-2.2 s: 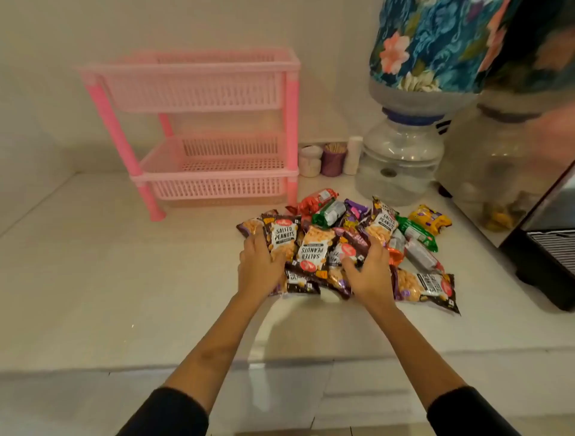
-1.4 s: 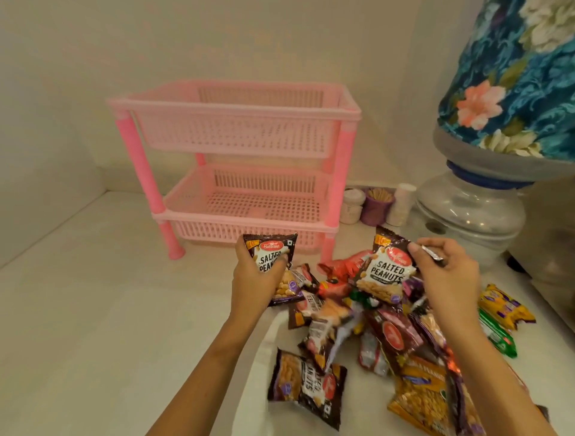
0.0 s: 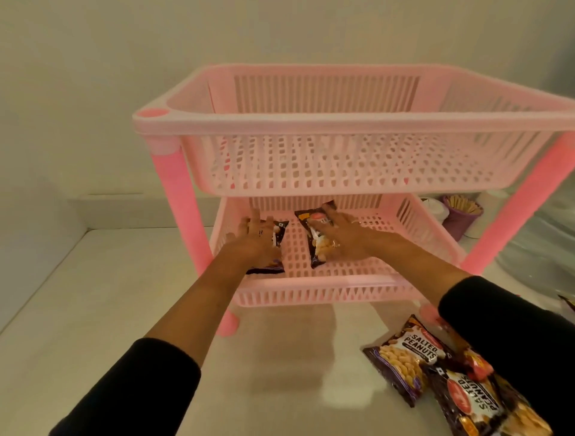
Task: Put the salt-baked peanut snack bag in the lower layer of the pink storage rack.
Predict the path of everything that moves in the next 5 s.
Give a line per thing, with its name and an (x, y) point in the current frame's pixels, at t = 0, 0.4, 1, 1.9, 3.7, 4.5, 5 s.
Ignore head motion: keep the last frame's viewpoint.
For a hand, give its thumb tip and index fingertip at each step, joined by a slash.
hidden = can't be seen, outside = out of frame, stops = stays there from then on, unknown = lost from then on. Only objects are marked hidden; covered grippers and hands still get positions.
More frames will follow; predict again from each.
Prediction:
salted peanuts bag: (268, 245) (262, 229) (259, 223) (258, 231) stops
salted peanuts bag: (320, 234) (312, 231) (299, 228) stops
salted peanuts bag: (407, 356) (407, 356) (407, 356) (363, 350) (339, 226) (373, 242) (373, 242)
salted peanuts bag: (469, 400) (469, 400) (469, 400) (469, 400) (469, 400) (466, 396) (451, 392)
left hand: (284, 249)/(267, 215) (283, 252)/(265, 219) (289, 236)/(269, 207) (326, 321)/(313, 275) (300, 280)/(294, 263) (481, 434)/(453, 384) (463, 415)/(425, 350)

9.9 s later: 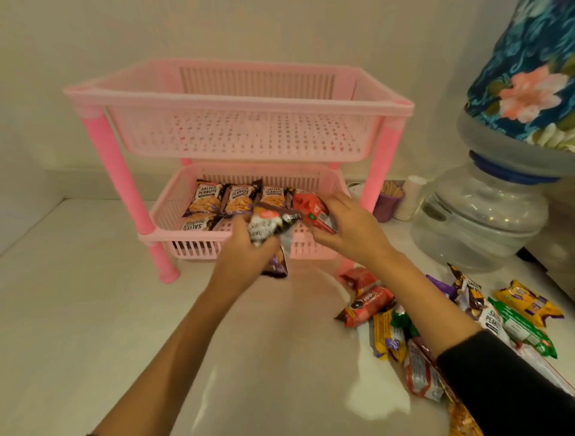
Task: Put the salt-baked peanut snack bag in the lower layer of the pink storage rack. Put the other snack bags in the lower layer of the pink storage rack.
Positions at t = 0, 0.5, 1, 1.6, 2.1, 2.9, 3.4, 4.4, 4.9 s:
salted peanuts bag: (271, 234) (245, 204) (246, 214) (241, 219) stops
red biscuit pack: (314, 211) (323, 199) stops
red and brown biscuit pack: (366, 307) (366, 307) (366, 307) (366, 307) (366, 307) (363, 303) (374, 299) (267, 215) (265, 222)
green biscuit pack: (402, 321) hidden hidden hidden hidden hidden (407, 306) (293, 214) (281, 225)
left hand: (272, 232)/(254, 216) (249, 201)/(229, 194) (250, 211)/(226, 193) (243, 228)/(246, 208) (236, 234)/(247, 212) (351, 294)/(356, 282) (384, 314)/(365, 292) (275, 205)/(263, 210) (263, 223)/(262, 205)
right hand: (307, 222)/(313, 198) (317, 181)/(322, 175) (319, 184)/(317, 189) (300, 206)/(297, 208) (300, 208)/(297, 210) (377, 276)/(381, 261) (403, 327)/(396, 290) (287, 225)/(284, 197) (282, 239)/(275, 216)

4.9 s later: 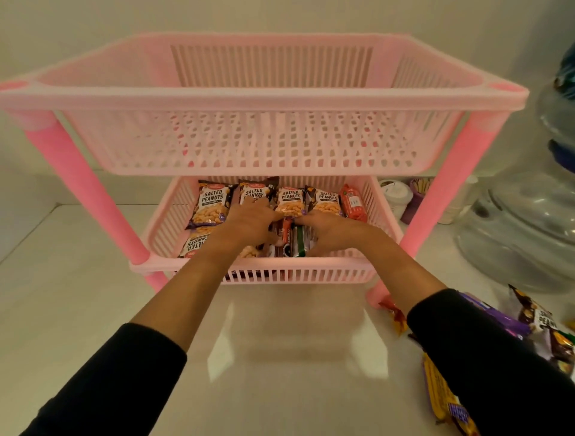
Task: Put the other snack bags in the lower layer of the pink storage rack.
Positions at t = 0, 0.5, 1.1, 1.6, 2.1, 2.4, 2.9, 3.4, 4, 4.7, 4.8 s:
yellow biscuit pack: (445, 396) (445, 396) (445, 396) (441, 398) (386, 318) (357, 221) (332, 237) (341, 240) (329, 238) stops
red biscuit pack: (394, 311) (394, 311) (394, 311) (394, 311) (400, 304) (391, 303) (394, 304) (385, 287) (354, 237) stops
maroon and yellow snack bag: hidden hidden (466, 347) (478, 331) (475, 357) stops
left hand: (281, 241)/(279, 216) (279, 233)/(280, 209) (418, 343)/(421, 322) (457, 359)/(436, 352) (401, 296)/(377, 294) (376, 206)/(342, 199) (357, 245)/(331, 229) (353, 248)/(350, 227) (336, 244)/(336, 224) (304, 230)/(307, 216) (309, 224)/(315, 213)
right hand: (304, 258)/(294, 227) (320, 241)/(310, 210) (447, 369)/(432, 339) (432, 374)/(432, 340) (417, 320)/(401, 286) (405, 323)/(390, 285) (407, 322)/(391, 287) (398, 321)/(391, 271) (352, 238)/(358, 203) (360, 231)/(357, 218) (361, 228)/(355, 212)

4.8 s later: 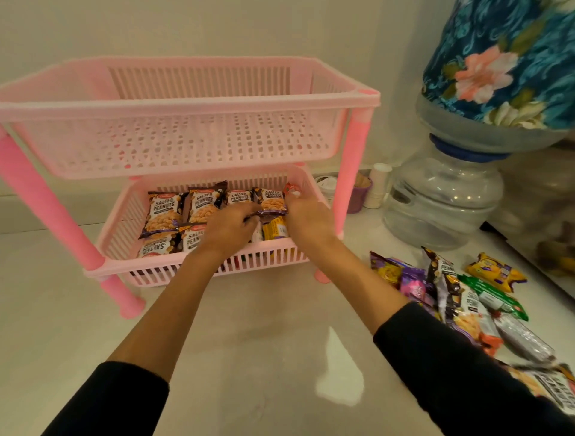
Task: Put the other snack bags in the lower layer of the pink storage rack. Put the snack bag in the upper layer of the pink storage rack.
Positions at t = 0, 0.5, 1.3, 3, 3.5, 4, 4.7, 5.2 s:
maroon and yellow snack bag: (386, 270) (386, 270) (396, 271) hidden hidden (124, 120) stops
salted peanuts bag: (464, 310) (465, 297) (467, 273) (189, 103) (186, 107) (183, 112) stops
orange masala peanuts bag: (487, 404) (487, 404) (487, 404) (487, 404) (487, 404) (487, 404) (487, 404) (491, 419)
left hand: (255, 214)/(260, 205) (375, 291)/(364, 265) (392, 278)/(367, 261) unknown
right hand: (298, 211)/(292, 199) (433, 275)/(437, 260) (450, 274)/(471, 252) (171, 47)/(188, 42) unknown

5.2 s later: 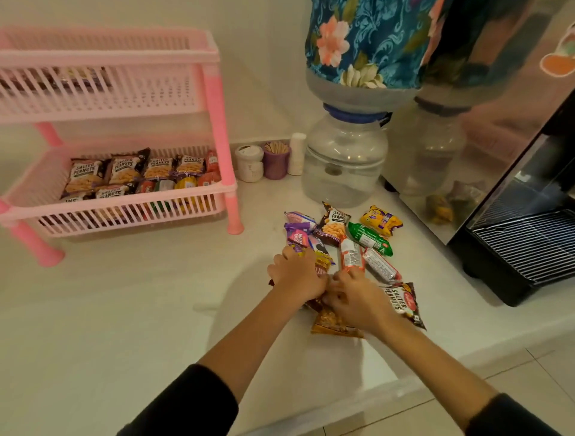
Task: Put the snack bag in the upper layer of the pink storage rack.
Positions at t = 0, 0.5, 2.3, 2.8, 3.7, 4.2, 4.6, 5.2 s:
maroon and yellow snack bag: (304, 274) (293, 260) hidden hidden (122, 74) (122, 74) (122, 74) hidden
orange masala peanuts bag: (334, 319) (331, 300) hidden hidden (170, 75) (170, 75) (170, 75) hidden
silver and red biscuit pack: (284, 291) (284, 291) (284, 291) (284, 291) (284, 291) (288, 285) (262, 262) outside
blue-purple biscuit pack: (320, 247) (320, 247) (320, 247) (320, 247) (320, 247) (312, 244) (308, 250) (218, 24)
left hand: (327, 274)/(305, 252) (307, 256)/(289, 224) unknown
right hand: (325, 296)/(334, 281) (319, 285)/(337, 265) unknown

